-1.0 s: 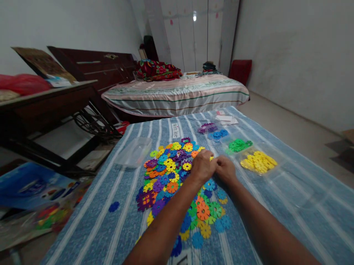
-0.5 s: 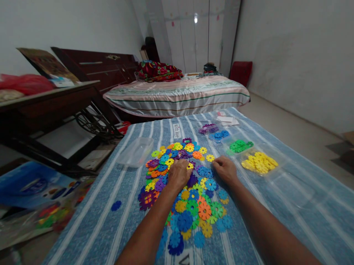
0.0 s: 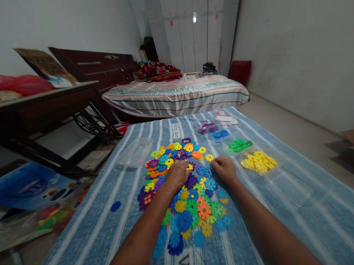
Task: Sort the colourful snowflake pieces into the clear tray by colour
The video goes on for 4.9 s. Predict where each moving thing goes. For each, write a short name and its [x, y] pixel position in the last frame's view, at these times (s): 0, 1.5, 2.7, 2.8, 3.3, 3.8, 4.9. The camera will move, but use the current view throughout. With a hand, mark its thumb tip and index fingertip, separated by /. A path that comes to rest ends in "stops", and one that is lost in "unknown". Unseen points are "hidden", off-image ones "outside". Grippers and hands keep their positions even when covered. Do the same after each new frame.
left hand: [190, 171]/[188, 172] [186, 171]/[188, 173] [216, 156]/[219, 158] [208, 155]/[211, 156] [196, 159]/[199, 157] [195, 160]/[196, 162] [181, 165]/[182, 165]

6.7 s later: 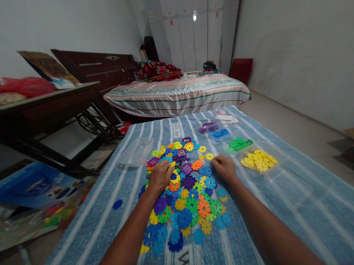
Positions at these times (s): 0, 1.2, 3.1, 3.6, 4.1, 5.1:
left hand: [173, 168]/[172, 171] [223, 159]/[224, 160] [223, 161]/[223, 164] [174, 181]/[175, 177] [176, 186]/[177, 179] [177, 186]/[180, 186]

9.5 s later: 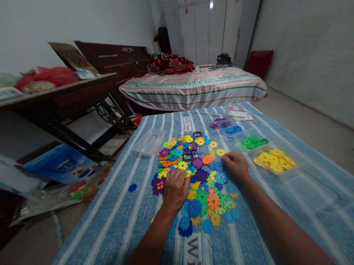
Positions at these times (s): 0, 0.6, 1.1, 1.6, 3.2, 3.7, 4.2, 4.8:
left hand: [187, 177]/[188, 178] [189, 177]/[188, 178] [183, 173]/[185, 172] [182, 167]/[180, 164] [249, 159]/[249, 159] [186, 171]/[188, 169] [189, 177]/[191, 170] [188, 175]/[191, 169]

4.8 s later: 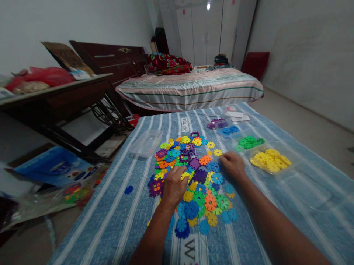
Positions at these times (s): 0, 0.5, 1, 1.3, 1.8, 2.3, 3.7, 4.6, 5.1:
yellow snowflake piece: [185, 176] [196, 172] hidden hidden hidden hidden hidden hidden hidden
left hand: [185, 177]/[188, 170] [193, 164]/[192, 162] [231, 158]/[233, 159] [176, 167]/[177, 168] [173, 178]/[174, 172] [175, 181]/[176, 175] [176, 184]/[178, 178] [176, 187]/[173, 182] [177, 188]/[172, 185]

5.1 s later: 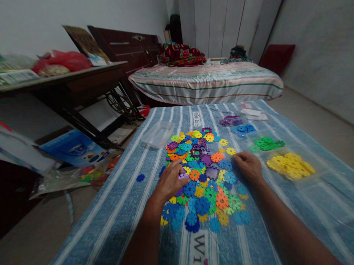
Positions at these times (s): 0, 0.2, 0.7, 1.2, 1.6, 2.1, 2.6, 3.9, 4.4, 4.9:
yellow snowflake piece: hidden hidden hidden hidden hidden hidden hidden [185, 161] [189, 162] [221, 160]
left hand: [187, 181]/[183, 177] [187, 181]/[184, 176] [188, 183]/[185, 179] [186, 176]/[183, 181] [185, 173]/[186, 169] [186, 175]/[186, 168] [187, 175]/[184, 172] [183, 160]/[181, 163] [188, 161]/[185, 164] [220, 157]/[221, 159]

